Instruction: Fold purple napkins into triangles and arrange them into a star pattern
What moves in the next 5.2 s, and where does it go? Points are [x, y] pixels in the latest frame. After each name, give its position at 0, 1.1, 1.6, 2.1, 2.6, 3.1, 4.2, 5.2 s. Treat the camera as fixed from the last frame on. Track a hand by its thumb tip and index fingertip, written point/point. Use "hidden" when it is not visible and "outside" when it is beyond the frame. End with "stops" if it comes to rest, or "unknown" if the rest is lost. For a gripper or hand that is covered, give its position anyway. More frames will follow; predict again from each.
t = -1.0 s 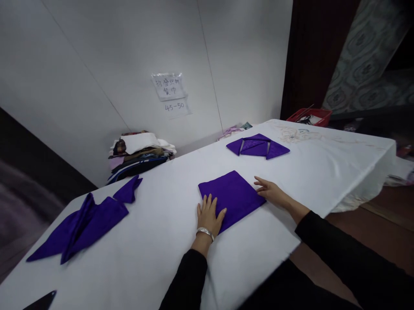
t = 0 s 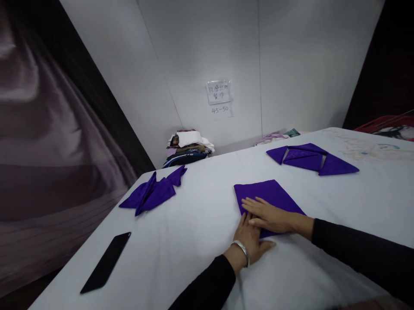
purple cloth napkin: [267, 203] [263, 208] [265, 208] [265, 212] [266, 212] [266, 207] stops
left hand: [276, 243]/[264, 216] [277, 249]/[262, 219] [276, 248]/[262, 219] [251, 196]/[241, 188] [252, 197]/[241, 188] [256, 199]/[245, 189] [254, 237]/[255, 229] [258, 208]/[246, 197]
right hand: [252, 223]/[241, 206] [234, 204]/[228, 191] [237, 197]/[233, 185] [257, 193]/[256, 182] [269, 197]/[268, 184] [271, 220]/[266, 202] [289, 217]/[283, 199] [289, 217]/[283, 200]

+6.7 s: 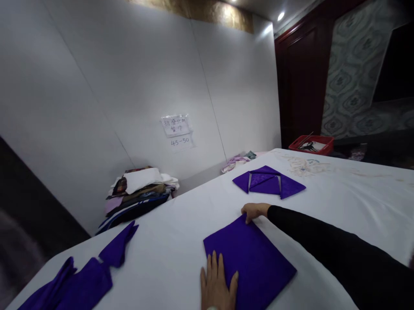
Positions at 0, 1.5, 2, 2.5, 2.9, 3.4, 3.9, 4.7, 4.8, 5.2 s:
purple cloth napkin: [249, 261] [241, 268] [243, 268] [244, 272] [233, 296] [231, 301] [231, 299] [233, 291] [232, 290] [231, 284]
right hand: [249, 224]/[244, 219] [280, 264]/[266, 255] [289, 277]/[270, 264] [280, 269]/[274, 272] [224, 267]/[223, 269] [215, 270]/[211, 267] [213, 269]/[208, 260] [211, 263]/[204, 253] [210, 260]/[204, 251] [222, 241]/[219, 230]

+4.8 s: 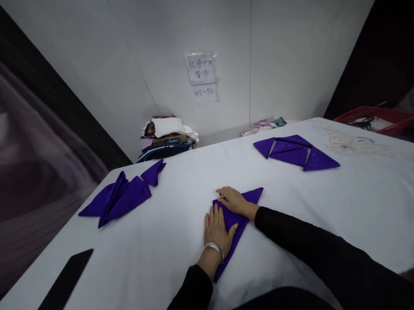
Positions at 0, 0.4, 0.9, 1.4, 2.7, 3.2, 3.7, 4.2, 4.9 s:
right hand: [220, 199]/[215, 193] [232, 190]/[230, 182] [247, 172]/[245, 170] [219, 221]/[212, 204] [220, 223]/[213, 206] [219, 224]/[212, 205] [222, 212]/[213, 198] [237, 189]/[234, 179] [243, 236]/[231, 217]

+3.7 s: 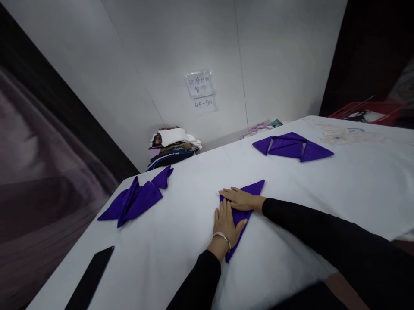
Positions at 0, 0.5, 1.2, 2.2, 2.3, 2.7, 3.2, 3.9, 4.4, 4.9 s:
purple cloth napkin: [239, 214] [238, 211] [237, 213] [238, 206] stops
right hand: [228, 203]/[218, 192] [240, 183]/[237, 175] [249, 221]/[237, 206] [246, 205]/[246, 205] [247, 202]/[246, 199] [245, 193]/[243, 185] [244, 187]/[245, 177] [247, 186]/[243, 177] [247, 185]/[243, 178] [246, 183]/[245, 184]

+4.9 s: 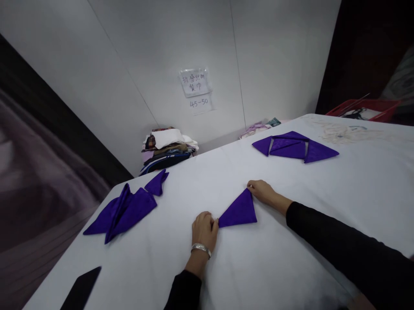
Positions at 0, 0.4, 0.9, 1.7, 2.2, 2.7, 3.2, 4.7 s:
left hand: [214, 220]/[215, 226] [244, 217]/[238, 202] [253, 226]/[242, 204] [238, 233]/[224, 212] [261, 235]/[243, 209] [255, 246]/[241, 220] [243, 222]/[230, 206] [230, 220]/[220, 205]
right hand: [249, 187]/[247, 188] [249, 188]/[248, 189] [239, 202]/[234, 190] [246, 201]/[242, 187] [246, 201]/[241, 188] stops

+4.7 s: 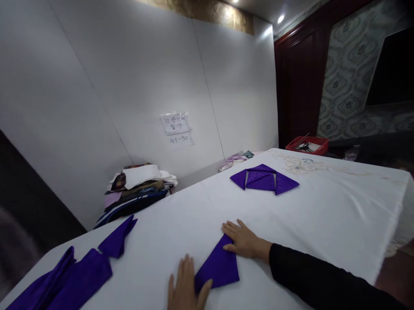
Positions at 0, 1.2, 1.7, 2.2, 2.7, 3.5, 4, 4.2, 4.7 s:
purple cloth napkin: [219, 267] [223, 269] [224, 266] [222, 262] [224, 269] [223, 267] [222, 256] [210, 250] [210, 257]
left hand: [211, 282]/[199, 259] [229, 305]/[212, 272] [238, 285]/[218, 257] [244, 287]/[225, 253] [240, 290]/[219, 261] [215, 295]/[219, 266] [205, 278]/[210, 261] [198, 268]/[200, 259] [218, 272]/[209, 250]

